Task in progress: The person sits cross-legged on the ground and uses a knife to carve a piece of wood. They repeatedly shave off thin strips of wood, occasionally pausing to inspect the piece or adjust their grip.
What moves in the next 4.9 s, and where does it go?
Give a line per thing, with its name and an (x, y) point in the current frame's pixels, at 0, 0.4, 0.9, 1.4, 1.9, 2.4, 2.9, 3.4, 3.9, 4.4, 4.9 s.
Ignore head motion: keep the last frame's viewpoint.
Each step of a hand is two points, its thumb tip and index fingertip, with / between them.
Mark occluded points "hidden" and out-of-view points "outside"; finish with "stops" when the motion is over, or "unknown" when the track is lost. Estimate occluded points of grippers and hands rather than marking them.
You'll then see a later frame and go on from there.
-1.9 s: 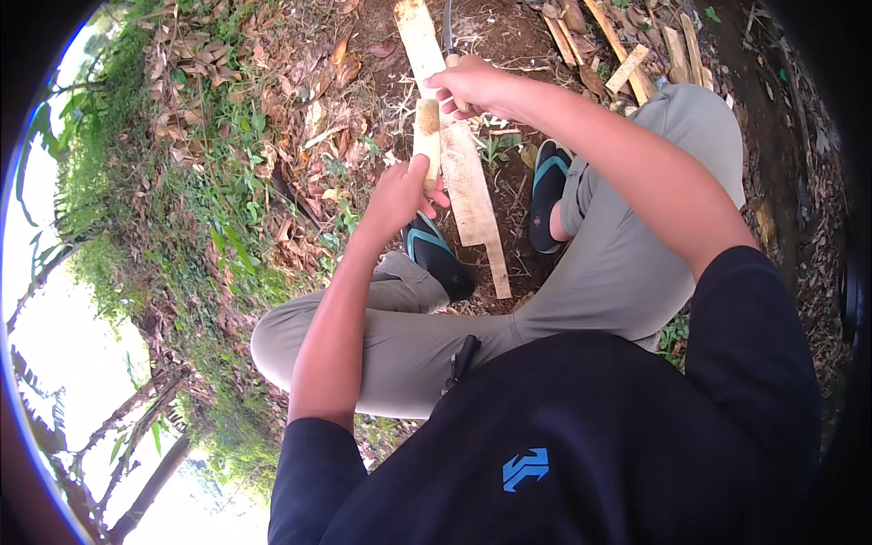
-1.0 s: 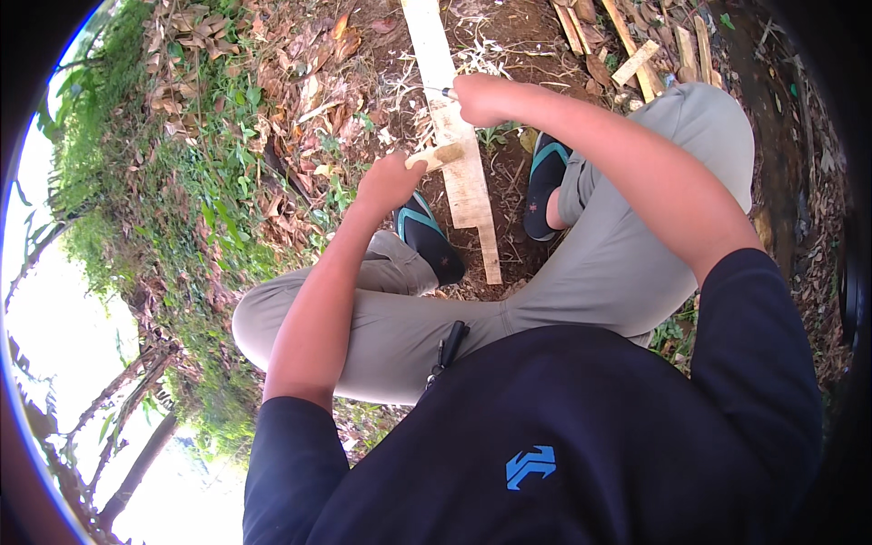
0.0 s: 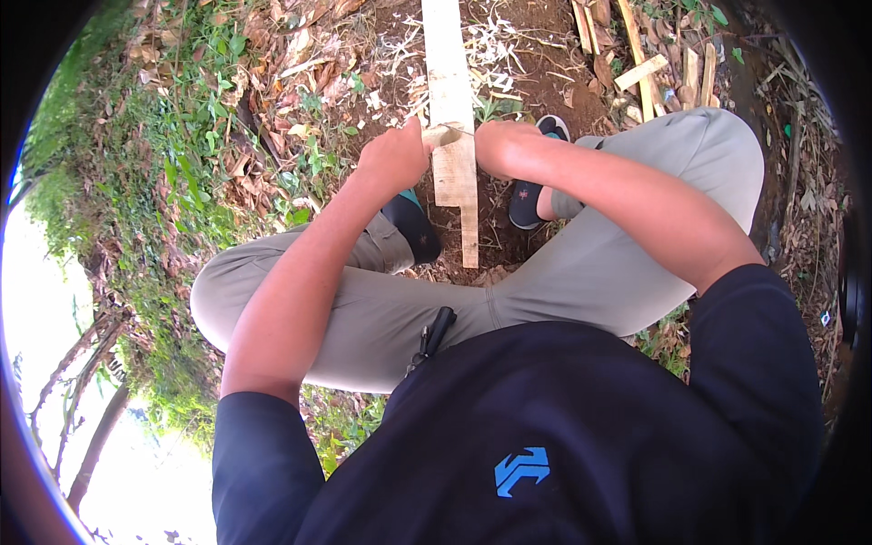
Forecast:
short wood piece: (436, 136) (441, 137) (442, 135) (436, 145) (440, 145) (442, 145) (440, 141) (446, 144) (451, 144) (453, 145) (442, 161)
knife with wooden handle: (462, 131) (467, 131) (473, 119) (459, 129) (456, 141) (463, 142) (465, 143) (473, 146) (467, 141) (478, 139) (470, 146)
left hand: (430, 145)/(409, 138) (441, 141)/(417, 135) (430, 143)/(420, 130) (432, 156)/(409, 164) (432, 155)/(411, 148) (433, 159)/(414, 153) (430, 146)/(408, 143) (442, 151)/(420, 143) (446, 148)/(430, 141) (448, 159)/(432, 146) (455, 183)/(421, 204)
right hand: (507, 168)/(503, 158) (505, 170)/(503, 160) (504, 144)/(499, 137) (507, 144)/(499, 141) (503, 171)/(500, 162) (502, 177)/(493, 151) (480, 162)/(498, 168) (502, 167)/(503, 160) (502, 176)/(499, 160) (502, 155)/(501, 151) (489, 157)/(492, 154)

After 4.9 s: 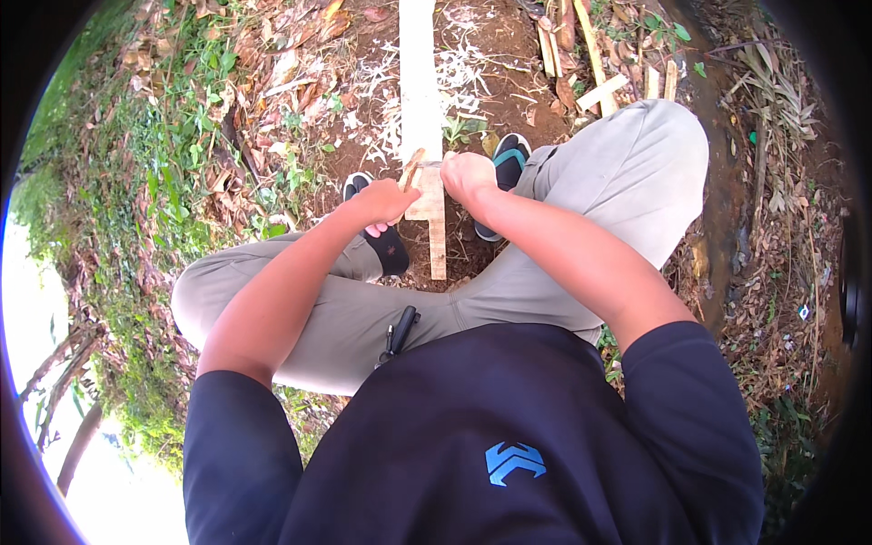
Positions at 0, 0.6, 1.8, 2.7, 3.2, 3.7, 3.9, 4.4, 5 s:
short wood piece: (409, 174) (406, 168) (411, 161) (406, 159) (397, 168) (434, 177) (441, 187) (434, 173) (420, 170)
knife with wooden handle: (436, 162) (427, 155) (435, 150) (431, 151) (422, 164) (446, 177) (450, 184) (448, 174) (442, 171)
left hand: (421, 194)/(390, 216) (414, 195)/(395, 205) (419, 193)/(394, 187) (411, 191)/(387, 187) (378, 162)/(369, 161) (444, 187)/(419, 180) (449, 192)/(426, 184) (438, 182)/(420, 176) (418, 171)/(400, 169)
right hand: (453, 172)/(457, 169) (448, 154)/(454, 148) (454, 153)/(454, 156) (436, 152)/(453, 152) (455, 178)/(453, 177) (478, 210)/(470, 187) (478, 206)/(474, 192) (482, 212)/(472, 185) (466, 187)/(464, 182)

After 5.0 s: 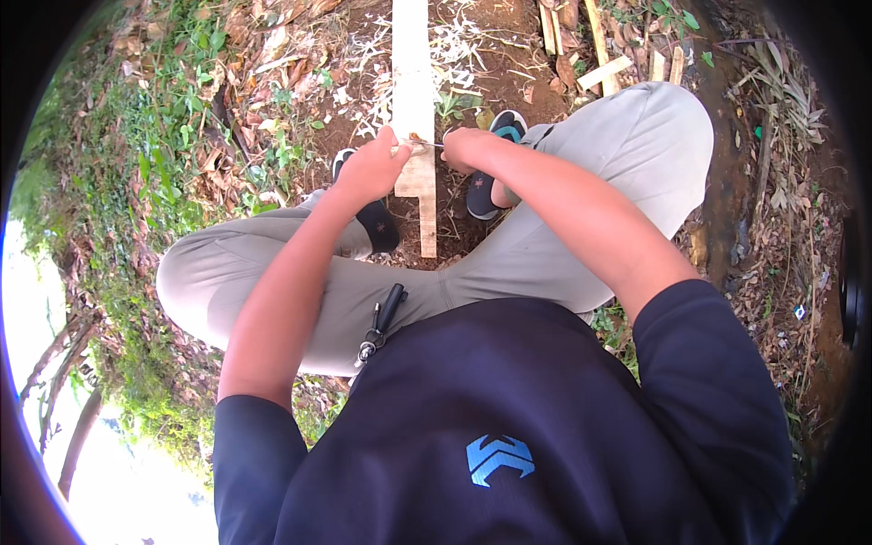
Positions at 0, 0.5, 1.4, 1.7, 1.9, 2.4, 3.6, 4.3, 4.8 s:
short wood piece: (410, 144) (379, 115) (365, 70) (372, 54) (362, 45) (367, 59) (369, 53) (366, 44) (365, 41)
knife with wooden handle: (435, 146) (422, 101) (401, 69) (411, 55) (408, 47) (403, 64) (403, 63) (398, 62) (421, 29)
left hand: (408, 146)/(390, 143) (391, 139)/(348, 122) (394, 107)/(373, 98) (410, 95)/(383, 87) (413, 89)/(388, 76) (358, 75)/(387, 84) (380, 78)/(391, 92) (378, 73)/(378, 84) (352, 64)/(375, 74)
right hand: (459, 162)/(457, 157) (433, 115)/(446, 113) (420, 101)/(431, 88) (422, 92)/(428, 76) (418, 81)/(421, 66) (406, 100)/(415, 88) (412, 96)/(420, 101) (411, 88)/(408, 98) (439, 50)/(420, 63)

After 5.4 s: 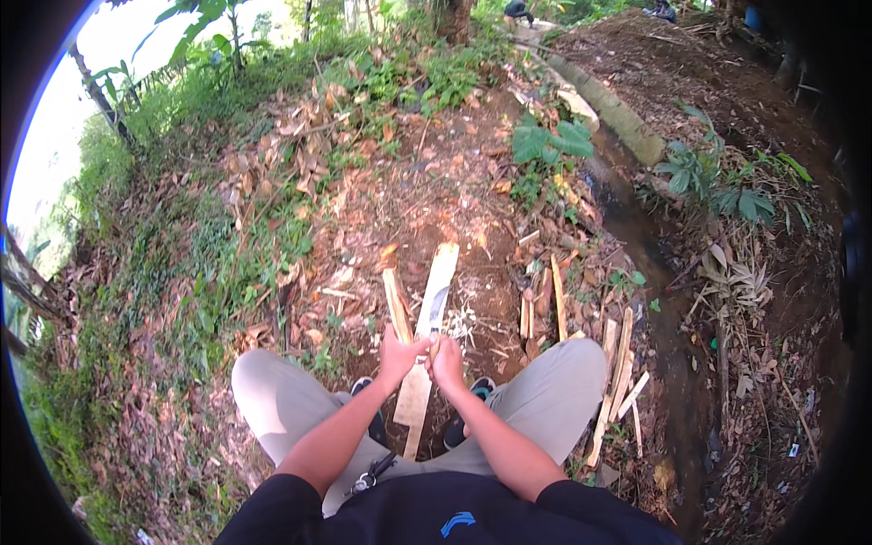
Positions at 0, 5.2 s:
knife with wooden handle: (437, 319) (410, 320)
left hand: (430, 340)/(408, 331) (417, 337)/(390, 327)

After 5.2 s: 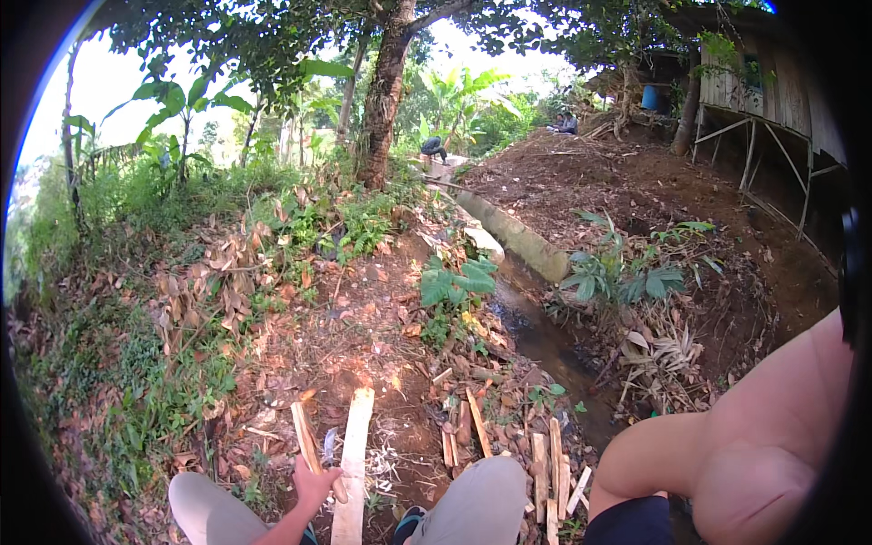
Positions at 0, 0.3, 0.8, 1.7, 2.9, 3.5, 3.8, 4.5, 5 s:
short wood piece: (307, 439) (307, 435) (304, 435) (310, 435) (321, 440) (340, 478) (347, 508) (346, 515) (340, 510)
knife with wooden handle: (331, 456) (331, 452) (328, 451) (333, 448) (344, 459) (378, 454) (351, 476) hidden hidden
left hand: (339, 471)/(313, 463) (340, 468)/(314, 461) (337, 464)/(312, 454) (343, 467)/(316, 457) (349, 472)/(324, 464) (345, 498)/(341, 502) (339, 520)/(335, 525) (338, 521)/(330, 514) (327, 519)/(324, 510)

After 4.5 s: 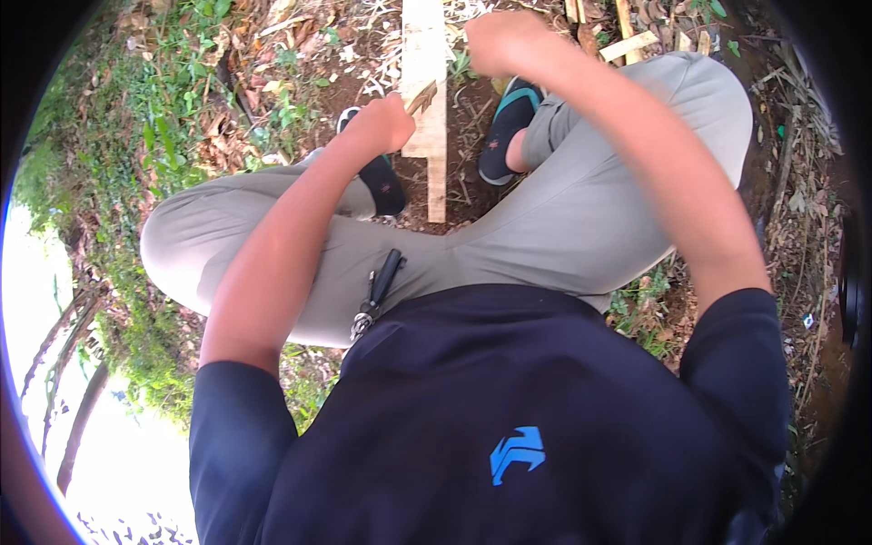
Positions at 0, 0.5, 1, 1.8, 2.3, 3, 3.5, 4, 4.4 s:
short wood piece: (418, 101) (406, 97) (409, 98) (418, 102) (417, 102) hidden hidden hidden (413, 75)
left hand: (406, 116)/(392, 106) (387, 119)/(381, 104) (405, 105)/(393, 93) (406, 99)/(394, 100) (416, 84)/(400, 96) (416, 91)/(404, 96) (409, 83)/(394, 88) (406, 108)/(393, 103) (408, 91)/(395, 94)
right hand: (491, 53)/(492, 49) (450, 54)/(448, 50) (459, 80)/(449, 70) (434, 86)/(432, 73) (432, 85)/(429, 78) (427, 89)/(427, 82) (426, 82)/(425, 74) (417, 95)/(417, 92) (441, 80)/(443, 70)

